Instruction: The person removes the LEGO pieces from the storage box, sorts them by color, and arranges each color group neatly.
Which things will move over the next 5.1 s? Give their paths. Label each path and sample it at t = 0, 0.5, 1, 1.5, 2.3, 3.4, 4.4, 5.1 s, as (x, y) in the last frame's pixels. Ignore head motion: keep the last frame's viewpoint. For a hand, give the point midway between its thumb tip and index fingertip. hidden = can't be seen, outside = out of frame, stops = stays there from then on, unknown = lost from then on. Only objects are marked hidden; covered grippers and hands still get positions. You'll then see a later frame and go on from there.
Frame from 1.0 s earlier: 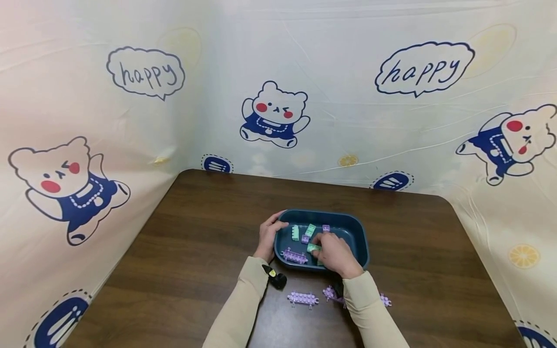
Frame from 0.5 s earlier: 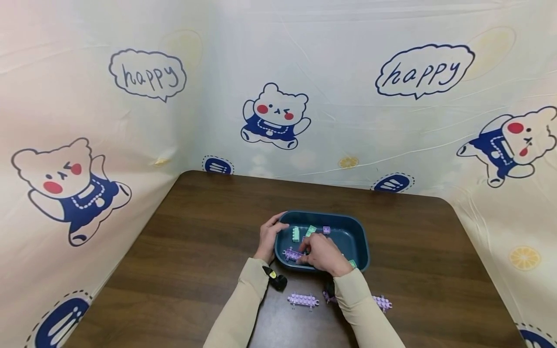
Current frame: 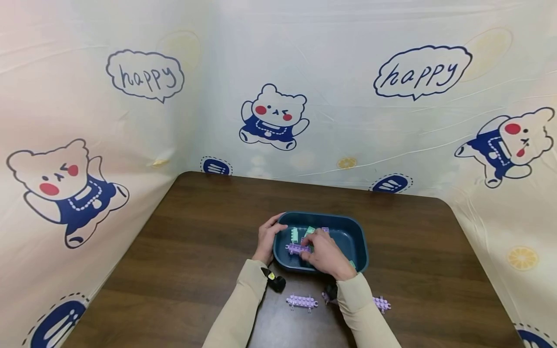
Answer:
long purple LEGO piece: (298, 249) (310, 242) (315, 240) (323, 237) (333, 243) (356, 249) (390, 270) (404, 284)
right hand: (293, 252) (301, 244) (308, 237) (312, 236) (320, 243) (343, 249) (377, 269) (391, 283)

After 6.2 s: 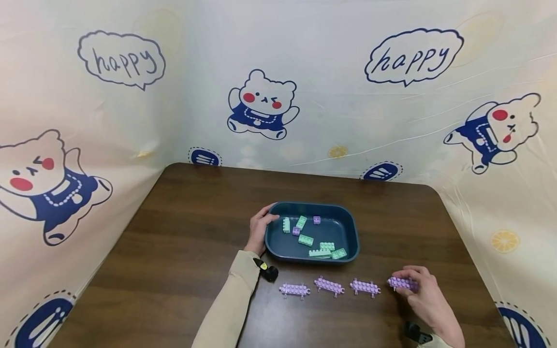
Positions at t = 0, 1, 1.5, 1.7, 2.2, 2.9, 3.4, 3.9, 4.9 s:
right hand: (388, 286) (384, 292) (384, 292) (384, 293) (384, 291) (350, 230) (312, 222) (307, 231) (311, 219)

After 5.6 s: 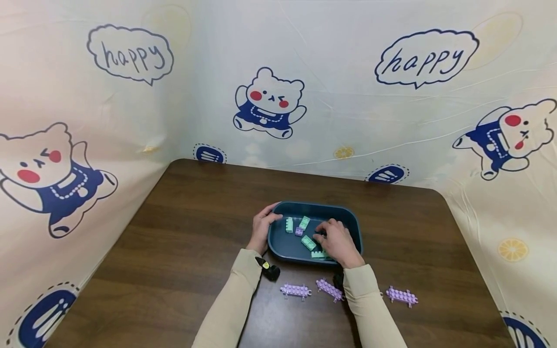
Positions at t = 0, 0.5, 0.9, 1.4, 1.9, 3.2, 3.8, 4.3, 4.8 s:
small square purple LEGO brick: hidden hidden (326, 219) (328, 219) (334, 220) (380, 247) (403, 266) (421, 278) (426, 293)
right hand: (307, 235) (314, 229) (316, 218) (316, 219) (324, 221) (371, 248) (394, 266) (413, 279) (418, 292)

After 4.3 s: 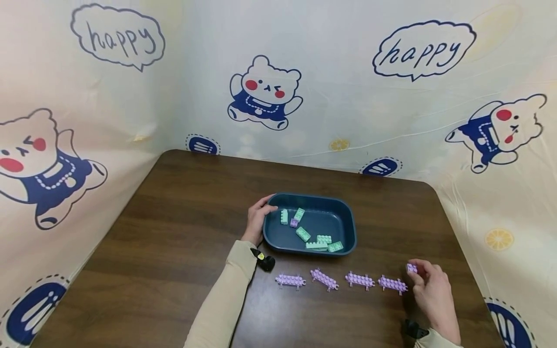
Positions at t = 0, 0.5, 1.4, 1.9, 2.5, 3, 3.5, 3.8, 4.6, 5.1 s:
small square purple LEGO brick: (412, 269) (416, 282) (415, 285) stops
small square purple LEGO brick: (294, 223) (294, 223) (294, 223) (294, 223) (294, 223) (294, 223) (294, 224) (295, 226) (304, 221) (311, 219)
right hand: (404, 270) (409, 282) (406, 285) (407, 286) (412, 259) (295, 220) (284, 225) (285, 226) (293, 223) (299, 221)

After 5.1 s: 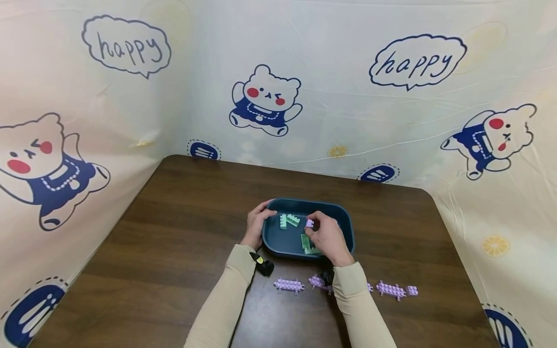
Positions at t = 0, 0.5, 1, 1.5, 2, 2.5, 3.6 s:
small square purple LEGO brick: (310, 223) (314, 222) (322, 220) (336, 220) (368, 227) (397, 239) (429, 272)
right hand: (298, 225) (304, 225) (312, 222) (326, 222) (359, 230) (387, 240) (421, 275)

